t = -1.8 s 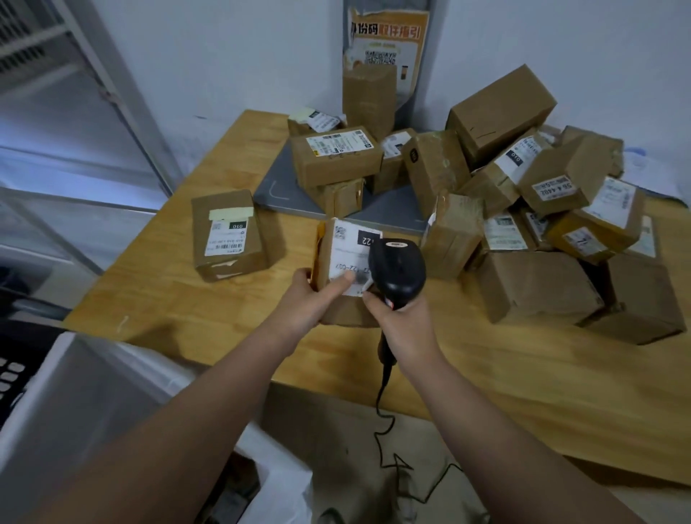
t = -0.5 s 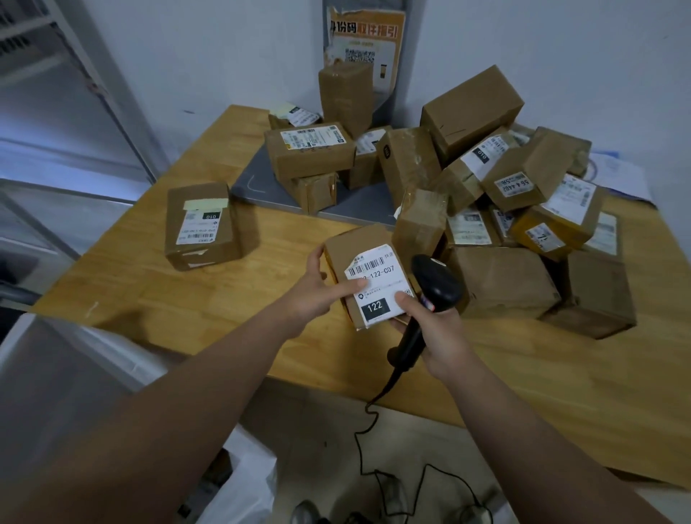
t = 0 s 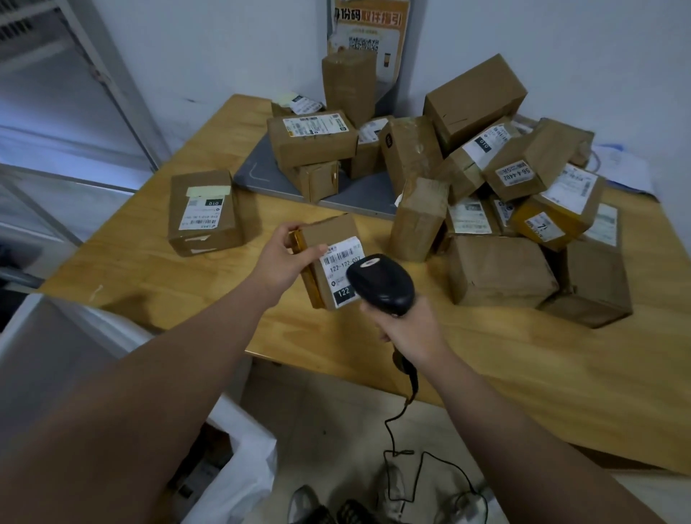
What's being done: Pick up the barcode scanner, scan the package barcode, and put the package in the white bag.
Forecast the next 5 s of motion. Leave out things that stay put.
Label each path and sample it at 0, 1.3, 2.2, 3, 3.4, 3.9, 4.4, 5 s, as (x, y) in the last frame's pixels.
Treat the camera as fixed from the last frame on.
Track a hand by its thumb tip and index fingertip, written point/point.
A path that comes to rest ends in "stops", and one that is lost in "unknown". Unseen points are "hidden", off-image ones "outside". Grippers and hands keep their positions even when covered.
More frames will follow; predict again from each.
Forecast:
black barcode scanner: (382, 287) (368, 292) (186, 430) (194, 442) (207, 425) (362, 346) (495, 272) (505, 248)
small box with orange tape and 122 label: (329, 261) (317, 261) (133, 445) (217, 464) stops
left hand: (326, 245)/(308, 224) (307, 249)/(286, 229) (140, 471)/(101, 449) (201, 482)/(190, 457) (166, 454)/(166, 432) (283, 348)/(290, 319) (428, 262)/(409, 236) (433, 250)/(424, 199)
right hand: (361, 305)/(368, 304) (351, 308)/(359, 307) (176, 455)/(192, 444) (193, 455)/(202, 432) (201, 449)/(218, 425) (352, 372)/(360, 358) (477, 288)/(497, 272) (493, 261)/(500, 249)

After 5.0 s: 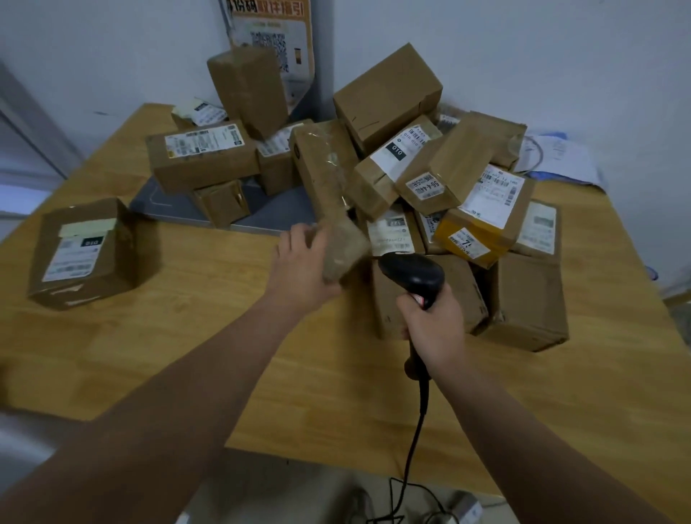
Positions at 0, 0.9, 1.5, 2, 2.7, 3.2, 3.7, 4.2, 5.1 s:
black barcode scanner: (413, 280) (340, 291) (349, 319) (340, 332) (342, 338) (275, 371) outside (58, 521) (70, 501)
cardboard box with 150 label: (340, 247) (316, 300) (311, 305) (279, 307) (281, 305) (228, 336) outside (39, 490) (66, 470)
left hand: (338, 283)/(324, 224) (302, 275)/(269, 260) (282, 280)/(272, 276) (263, 286)/(241, 276) (263, 283)/(242, 271) (195, 339)/(168, 336) outside (36, 496)/outside (29, 493)/(28, 476)
right hand: (400, 297)/(411, 280) (326, 307)/(337, 293) (334, 342)/(334, 335) (313, 356)/(322, 348) (325, 361)/(332, 361) (253, 402)/(267, 411) outside outside (70, 522)/(66, 518)

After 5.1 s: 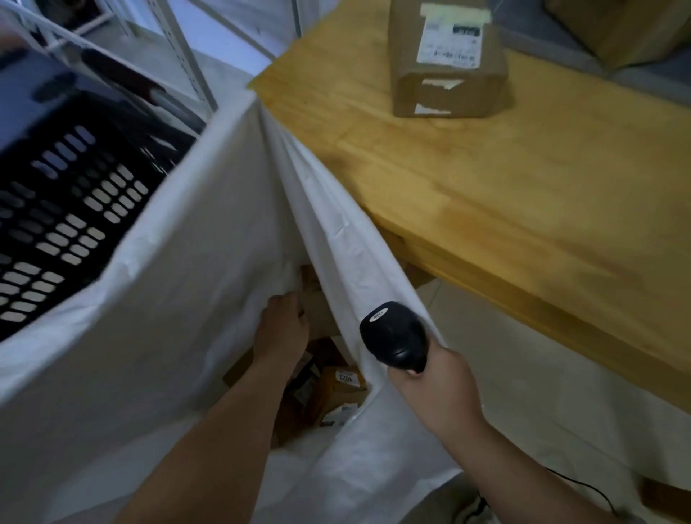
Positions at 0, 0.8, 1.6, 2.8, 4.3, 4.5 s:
black barcode scanner: (395, 338) outside outside outside outside outside
left hand: (300, 309)/(293, 293) outside outside outside outside outside
right hand: (390, 360)/(396, 355) outside outside outside outside outside

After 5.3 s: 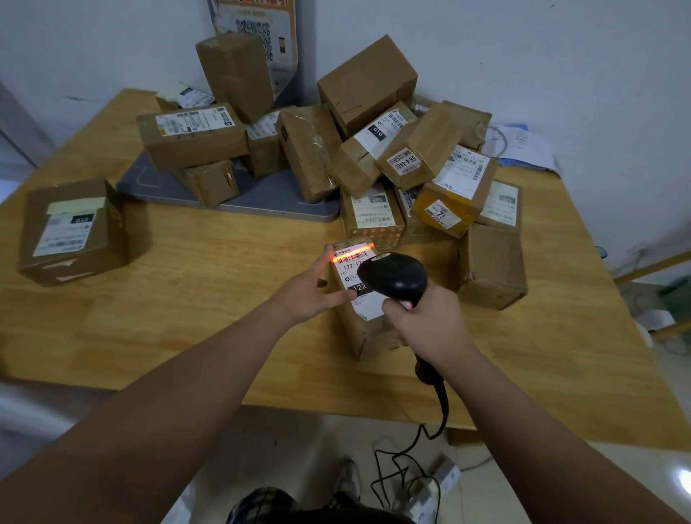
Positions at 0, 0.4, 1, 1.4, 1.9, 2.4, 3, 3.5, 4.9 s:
black barcode scanner: (395, 280) (399, 282) (410, 274) (373, 272) (53, 420) outside (35, 523) (77, 414) (501, 172)
long cardboard box with 122 label: (365, 300) (367, 300) (370, 300) (324, 294) outside outside outside hidden hidden
small cardboard box with 602 label: (421, 147) (421, 147) (421, 147) (421, 147) hidden hidden hidden hidden (436, 137)
left hand: (357, 294)/(329, 242) (358, 293)/(330, 242) (360, 289)/(328, 243) (323, 294)/(308, 283) (62, 459)/outside outside outside (13, 451)/(25, 421) (445, 179)/(433, 117)
right hand: (387, 304)/(395, 312) (390, 304)/(395, 311) (394, 298)/(400, 298) (348, 289)/(351, 287) (1, 460)/(16, 435) outside outside (66, 443)/(66, 453) (477, 183)/(481, 183)

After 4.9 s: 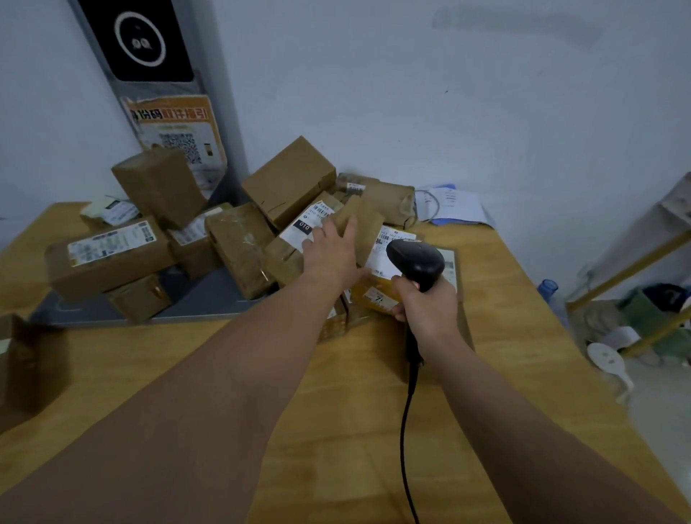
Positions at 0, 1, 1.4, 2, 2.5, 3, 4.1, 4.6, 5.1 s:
black barcode scanner: (417, 266) (351, 310) (316, 342) (267, 414) (272, 402) (280, 404) (292, 414) (301, 431) (272, 401)
small cardboard box with 602 label: (356, 229) (271, 330) (241, 360) (219, 382) (216, 380) (217, 380) (229, 381) (228, 389) (217, 392)
left hand: (373, 268)/(350, 211) (233, 307)/(242, 304) (217, 344)/(212, 337) (190, 367)/(187, 352) (191, 367)/(183, 350) (191, 369)/(181, 351) (195, 372)/(194, 366) (194, 377)/(195, 378) (193, 378)/(184, 371)
right hand: (397, 278)/(401, 279) (307, 335)/(313, 308) (286, 381)/(295, 356) (243, 441)/(260, 457) (260, 441)/(269, 430) (271, 440)/(279, 442) (281, 451)/(292, 443) (286, 467)/(297, 473) (264, 437)/(271, 436)

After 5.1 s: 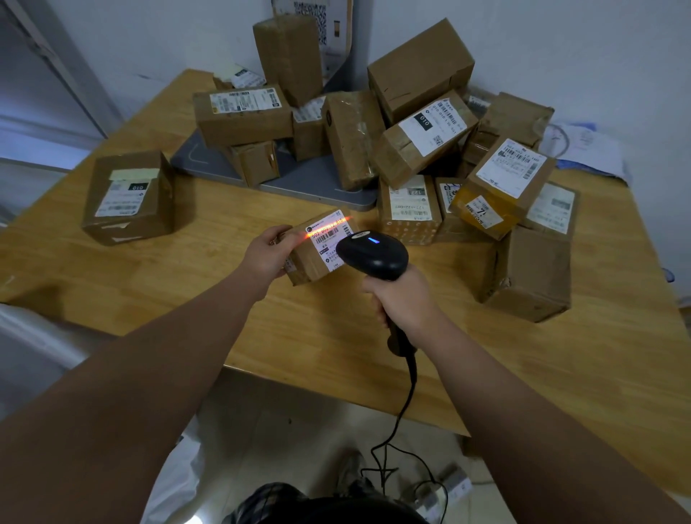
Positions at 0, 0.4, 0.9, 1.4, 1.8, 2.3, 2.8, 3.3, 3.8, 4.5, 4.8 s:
black barcode scanner: (374, 258) (336, 264) (122, 386) (69, 417) (108, 425) (98, 400) (156, 250) (201, 189) (212, 215) (253, 268) (244, 230)
small cardboard box with 602 label: (317, 247) (291, 245) (100, 390) (52, 419) (87, 423) (100, 440) (113, 457) stops
cardboard box with 010 label and yellow note: (127, 198) (127, 198) (127, 198) (127, 198) (127, 198) (127, 198) (127, 198) (124, 190) (208, 281) (236, 270) (228, 232)
left hand: (302, 228)/(292, 225) (262, 233)/(257, 234) (43, 425)/(74, 423) (57, 447)/(1, 428) (82, 435)/(52, 425) (42, 415)/(34, 397) (96, 277)/(83, 252) (162, 190)/(104, 187) (154, 308)/(192, 270) (201, 230)/(186, 234) (191, 189)/(184, 186)
right hand: (360, 286)/(366, 286) (319, 291)/(331, 305) (110, 423)/(114, 440) (59, 449)/(68, 449) (96, 450)/(104, 435) (81, 430)/(92, 421) (139, 278)/(151, 275) (188, 210)/(190, 221) (197, 241)/(200, 245) (242, 295)/(244, 290) (224, 255)/(227, 255)

